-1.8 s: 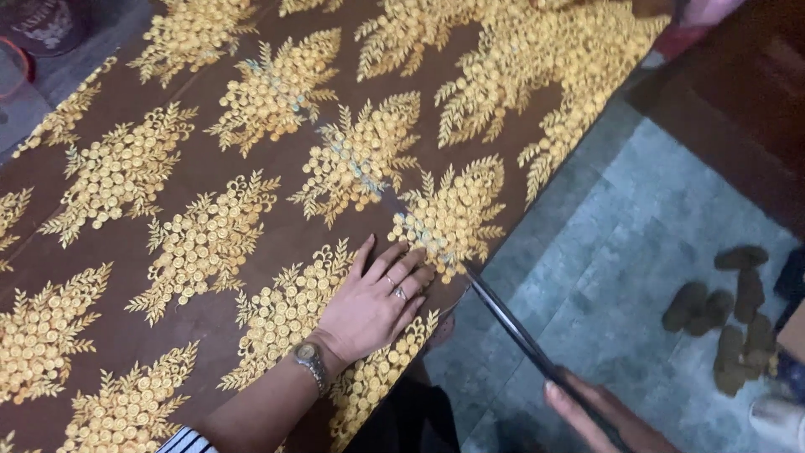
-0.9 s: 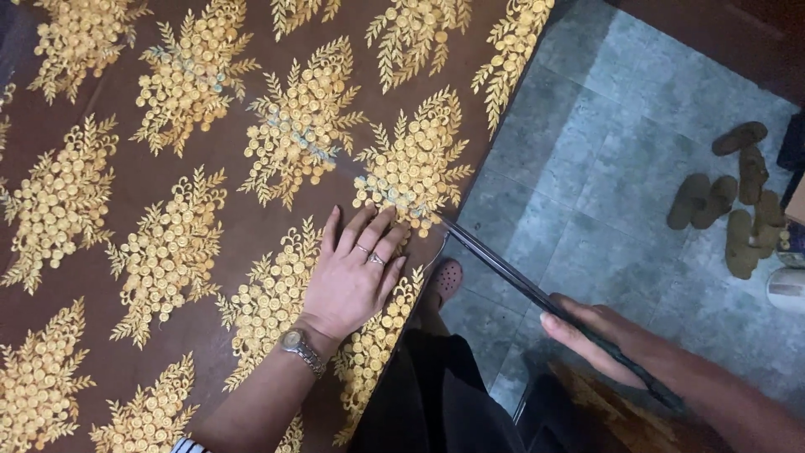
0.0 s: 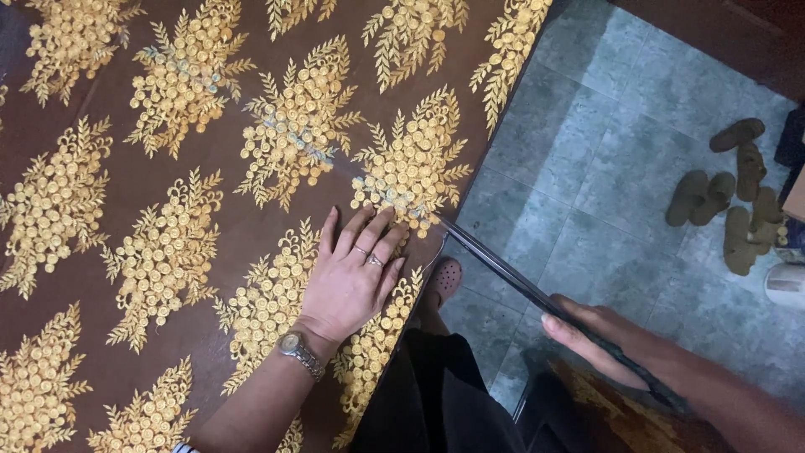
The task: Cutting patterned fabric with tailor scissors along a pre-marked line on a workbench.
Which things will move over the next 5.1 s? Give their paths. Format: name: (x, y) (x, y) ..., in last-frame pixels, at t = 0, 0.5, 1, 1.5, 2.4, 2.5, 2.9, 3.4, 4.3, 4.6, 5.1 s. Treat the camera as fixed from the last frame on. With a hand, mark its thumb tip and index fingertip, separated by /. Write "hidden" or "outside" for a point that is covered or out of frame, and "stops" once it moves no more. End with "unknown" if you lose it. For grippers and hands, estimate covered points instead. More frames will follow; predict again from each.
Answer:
right hand: (544, 322)/(529, 324) (545, 323)/(544, 339) (547, 324)/(549, 339) (539, 320)/(544, 339) (542, 323)/(545, 340) (542, 324)/(538, 336) (537, 318)/(555, 343) (540, 319)/(543, 338) (533, 311)/(532, 325) (531, 308)/(548, 332) (526, 312)/(542, 338)

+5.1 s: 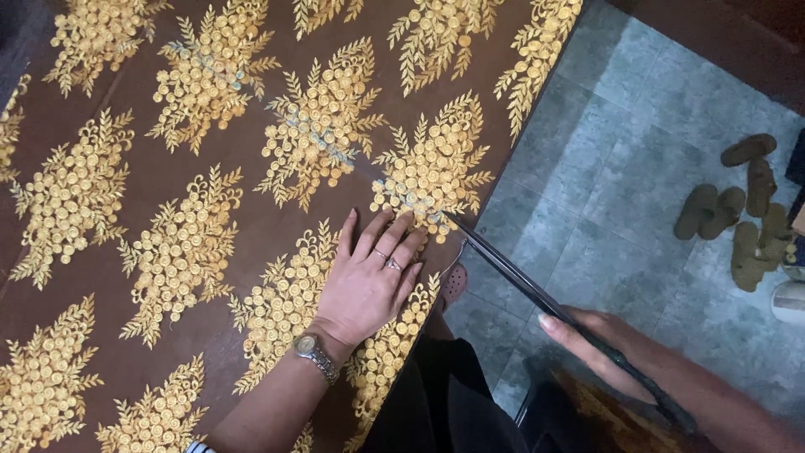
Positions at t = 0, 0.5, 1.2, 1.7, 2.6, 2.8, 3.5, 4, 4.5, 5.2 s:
large black tailor scissors: (543, 302) (530, 308) (505, 316) (496, 313) (534, 284) (538, 256) (550, 212) (548, 198) stops
right hand: (542, 321)/(557, 348) (545, 344)/(531, 323) (493, 322)/(504, 356) (484, 321)/(493, 356) (540, 298)/(557, 342) (544, 266)/(576, 300) (559, 227)/(556, 230) (593, 185)/(593, 180) (561, 216)/(589, 218) (559, 215)/(584, 219)

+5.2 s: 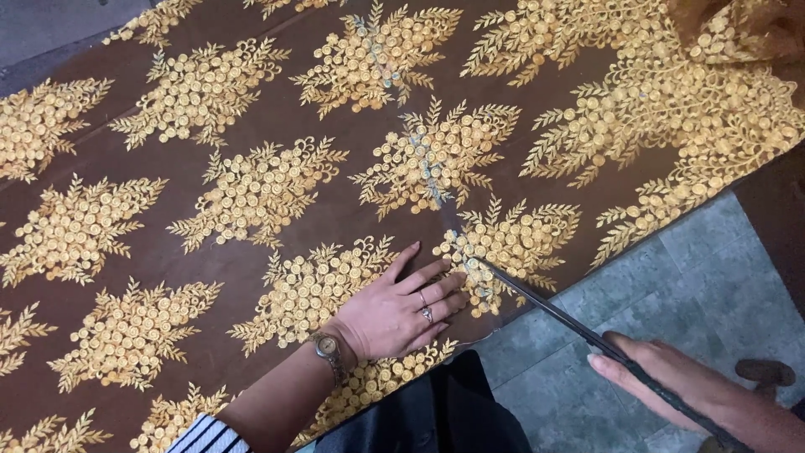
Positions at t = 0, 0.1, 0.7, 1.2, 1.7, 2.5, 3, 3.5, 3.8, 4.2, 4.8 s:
left hand: (446, 328)/(469, 298) (446, 328)/(468, 298) (445, 330)/(469, 298) (446, 329)/(469, 300) (455, 333)/(473, 298) (620, 316)/(584, 327) (605, 245)/(562, 285) (600, 240)/(564, 280) (589, 238)/(558, 274) (590, 237)/(557, 278) (554, 246)/(543, 239)
right hand: (592, 361)/(611, 379) (592, 360)/(608, 377) (588, 361)/(601, 376) (600, 381)/(608, 368) (590, 360)/(606, 376) (608, 377)/(597, 365) (600, 359)/(596, 355) (597, 352)/(595, 372) (599, 358)/(612, 373) (592, 351)/(614, 373) (591, 352)/(611, 377)

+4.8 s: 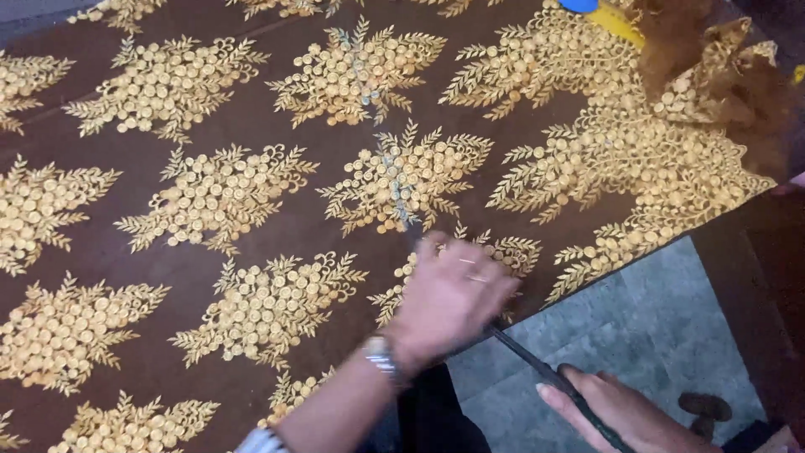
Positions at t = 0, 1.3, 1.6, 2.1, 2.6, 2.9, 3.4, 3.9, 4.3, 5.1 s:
large black tailor scissors: (548, 374) hidden (480, 387) (476, 386) (473, 390) (474, 390) (463, 374) (465, 373) (463, 375) (425, 352)
left hand: (510, 283)/(501, 275) (415, 302)/(417, 233) (415, 303)/(417, 234) (413, 304)/(409, 230) stops

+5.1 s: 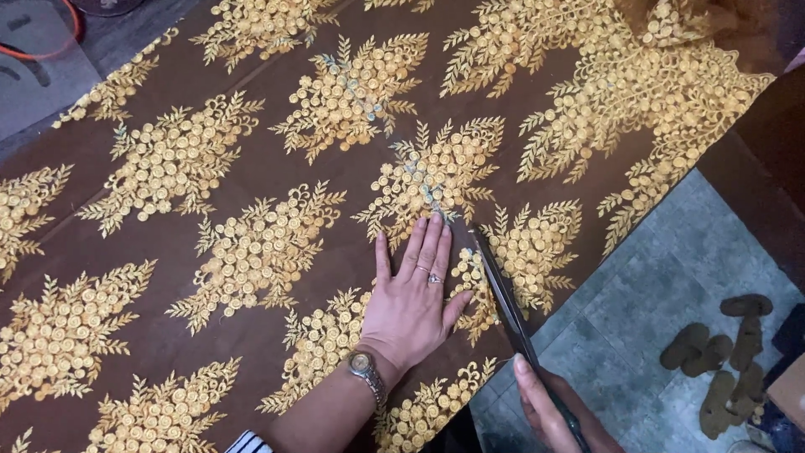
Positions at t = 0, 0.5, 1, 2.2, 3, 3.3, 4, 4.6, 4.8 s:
large black tailor scissors: (519, 337) (518, 337) (556, 328) (591, 299) (583, 270) (582, 266) (580, 266) (581, 283) (569, 290)
right hand: (480, 355)/(492, 407) (514, 351)/(528, 401) (565, 350)/(566, 393) (596, 315)/(603, 350) (617, 293)/(589, 276) (605, 291)/(580, 268) (636, 323)/(584, 283) (593, 305)/(585, 312) (571, 303)/(588, 339)

